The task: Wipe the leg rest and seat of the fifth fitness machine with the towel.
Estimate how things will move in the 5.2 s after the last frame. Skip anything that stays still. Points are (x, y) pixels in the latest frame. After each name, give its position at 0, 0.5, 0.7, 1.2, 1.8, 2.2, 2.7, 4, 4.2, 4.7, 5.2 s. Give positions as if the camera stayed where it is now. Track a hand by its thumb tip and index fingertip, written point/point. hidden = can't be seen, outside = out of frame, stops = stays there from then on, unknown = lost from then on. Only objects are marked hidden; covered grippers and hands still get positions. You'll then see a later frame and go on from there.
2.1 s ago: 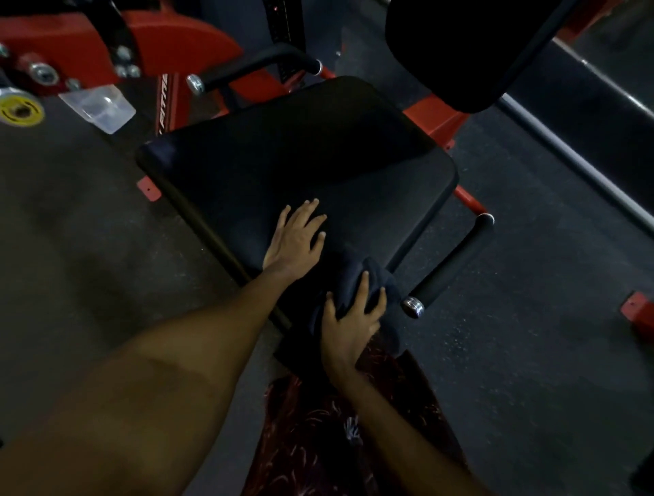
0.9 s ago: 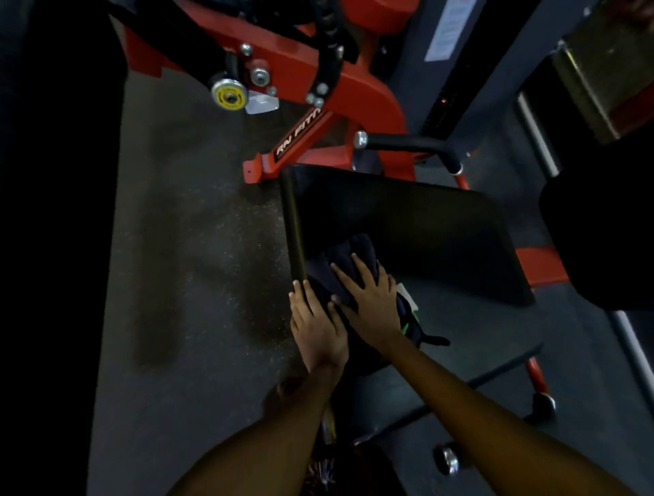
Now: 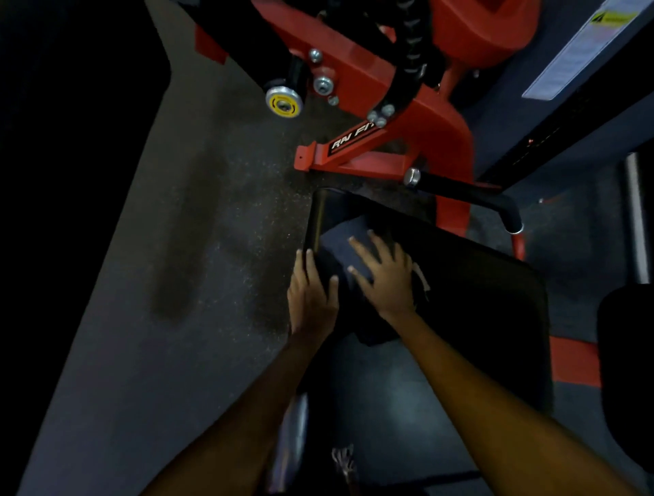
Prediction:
dark grey and green towel: (366, 271) (394, 220) (410, 221) (437, 231) (487, 262) (521, 282) (534, 342) outside hidden hidden hidden
left hand: (334, 273)/(307, 255) (358, 201)/(346, 188) (366, 205)/(357, 187) (366, 206)/(357, 185) (445, 260)/(423, 238) (452, 258)/(424, 236) (477, 289)/(456, 274) outside unknown
right hand: (352, 264)/(355, 237) (373, 205)/(379, 194) (398, 205)/(399, 209) (410, 213)/(410, 208) (467, 240)/(470, 229) (510, 264)/(522, 251) (523, 315)/(544, 305) outside unknown

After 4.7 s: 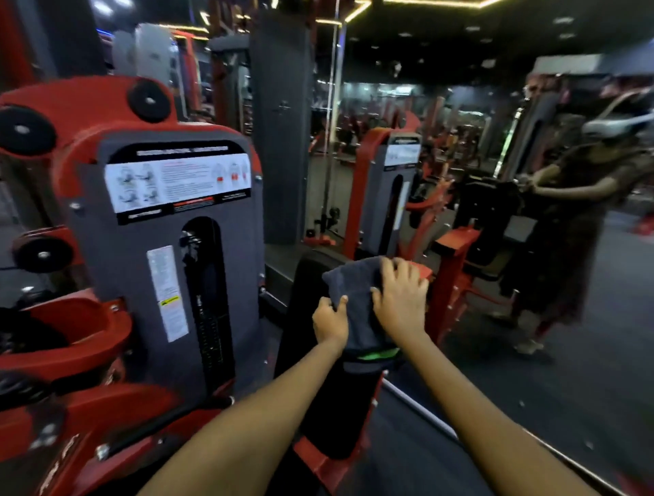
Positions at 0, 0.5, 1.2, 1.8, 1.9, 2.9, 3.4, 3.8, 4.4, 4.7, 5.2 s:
dark grey and green towel: (361, 310) (359, 302) (352, 302) (351, 315) (345, 300) (349, 305) (349, 327) (345, 317) (348, 320) (332, 337) (335, 345)
left hand: (342, 296)/(339, 312) (319, 310)/(314, 284) (333, 362)/(309, 321) (319, 373)/(310, 328) (321, 376)/(311, 324) (318, 382)/(311, 325) (323, 378)/(310, 329) (327, 387)/(308, 336) (314, 401)/(294, 354) (311, 409)/(292, 362) (309, 412)/(292, 369)
right hand: (375, 298)/(387, 272) (324, 320)/(347, 279) (327, 327)/(317, 290) (334, 339)/(320, 304) (327, 315)/(318, 283) (334, 321)/(325, 288) (336, 342)/(323, 310) (328, 334)/(319, 301) (332, 332)/(326, 300) (319, 355)/(303, 324) (320, 356)/(309, 328)

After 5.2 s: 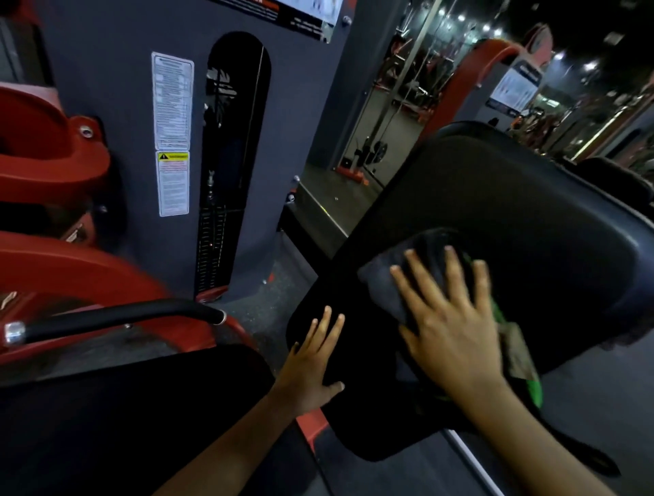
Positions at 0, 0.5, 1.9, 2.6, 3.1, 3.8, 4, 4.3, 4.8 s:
dark grey and green towel: (445, 307) (443, 323) (407, 319) (359, 369) (344, 365) (362, 382) (342, 385) (399, 430) (424, 447)
left hand: (344, 383)/(341, 314) (339, 386)/(338, 320) (335, 376)/(335, 316) (315, 409)/(310, 369) (300, 408)/(297, 361) (275, 401)/(265, 351) (277, 404)/(269, 352) (298, 410)/(307, 350) (313, 412)/(314, 353)
right hand: (405, 315)/(406, 263) (407, 325)/(412, 273) (380, 313)/(387, 270) (311, 372)/(302, 334) (299, 367)/(293, 329) (319, 370)/(309, 338) (298, 378)/(288, 345) (366, 445)/(349, 405) (385, 445)/(367, 407)

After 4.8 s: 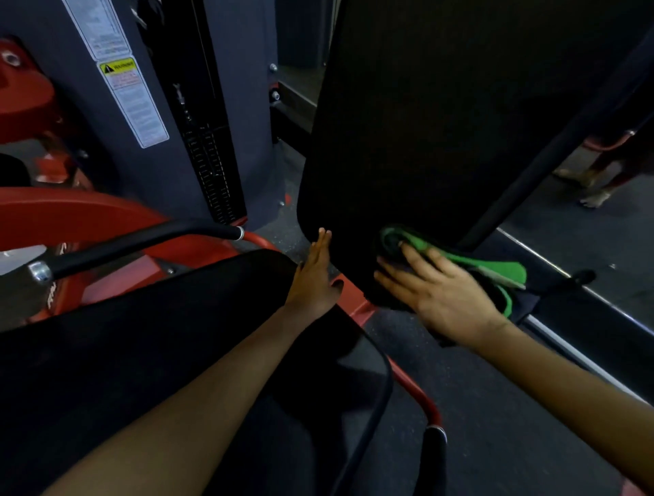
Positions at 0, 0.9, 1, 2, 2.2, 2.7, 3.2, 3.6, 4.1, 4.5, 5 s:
dark grey and green towel: (455, 278) (567, 153) (604, 112) outside outside outside (645, 4) (553, 108) (497, 169) (472, 220) (435, 250)
left hand: (340, 282)/(326, 229) (431, 143)/(458, 46) (450, 112)/outside outside outside outside outside (581, 35)/outside (500, 60)/outside (513, 100)/(626, 71) (512, 112)/(594, 95)
right hand: (413, 286)/(390, 259) (522, 161)/(489, 134) (562, 127)/(526, 90) outside outside outside outside (634, 76)/outside (565, 142)/(588, 134) (507, 223)/(540, 200) (481, 249)/(504, 231)

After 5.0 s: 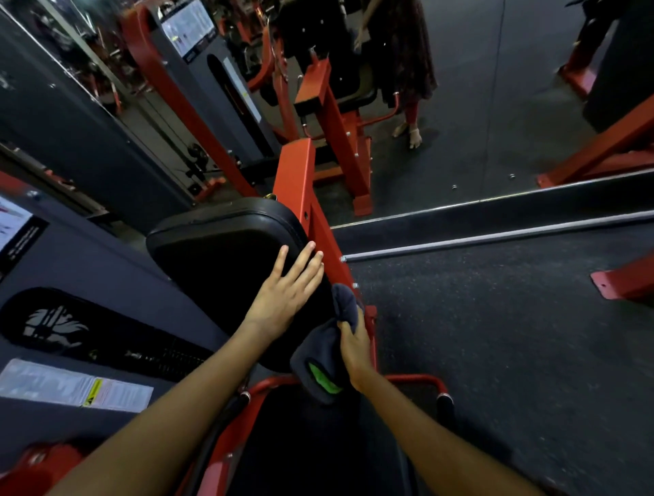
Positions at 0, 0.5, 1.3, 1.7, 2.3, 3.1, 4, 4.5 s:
dark grey and green towel: (327, 348) (325, 321) (266, 221) (255, 232) (243, 229) (197, 231) (236, 297) (253, 314)
left hand: (291, 292)/(311, 258) (289, 300)/(305, 243) (241, 273)/(181, 210) (240, 275)/(176, 211) (253, 267)/(163, 263) (254, 306)/(193, 310) (259, 336)/(228, 342) (292, 350)/(246, 357)
right hand: (343, 327)/(348, 304) (336, 297)/(338, 280) (236, 230)/(209, 199) (207, 225)/(186, 204) (209, 237)/(171, 220) (192, 265)/(154, 247) (224, 329)/(217, 312) (237, 342)/(242, 327)

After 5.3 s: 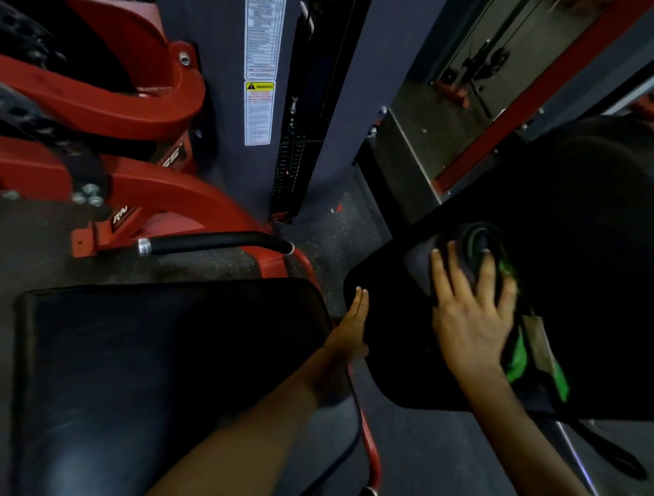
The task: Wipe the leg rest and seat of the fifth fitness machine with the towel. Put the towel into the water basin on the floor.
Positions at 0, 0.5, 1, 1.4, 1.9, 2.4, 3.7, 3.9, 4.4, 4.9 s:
dark grey and green towel: (488, 312) (558, 348) (423, 377) (389, 361) (239, 252) hidden hidden hidden hidden hidden
left hand: (365, 340)/(360, 291) (376, 358)/(378, 307) (421, 331)/(439, 338) (393, 293)/(395, 317) (161, 210)/(163, 188) unknown
right hand: (448, 291)/(449, 256) (516, 315)/(521, 270) (408, 343)/(427, 299) (435, 348)/(417, 330) (297, 205)/(292, 192) unknown

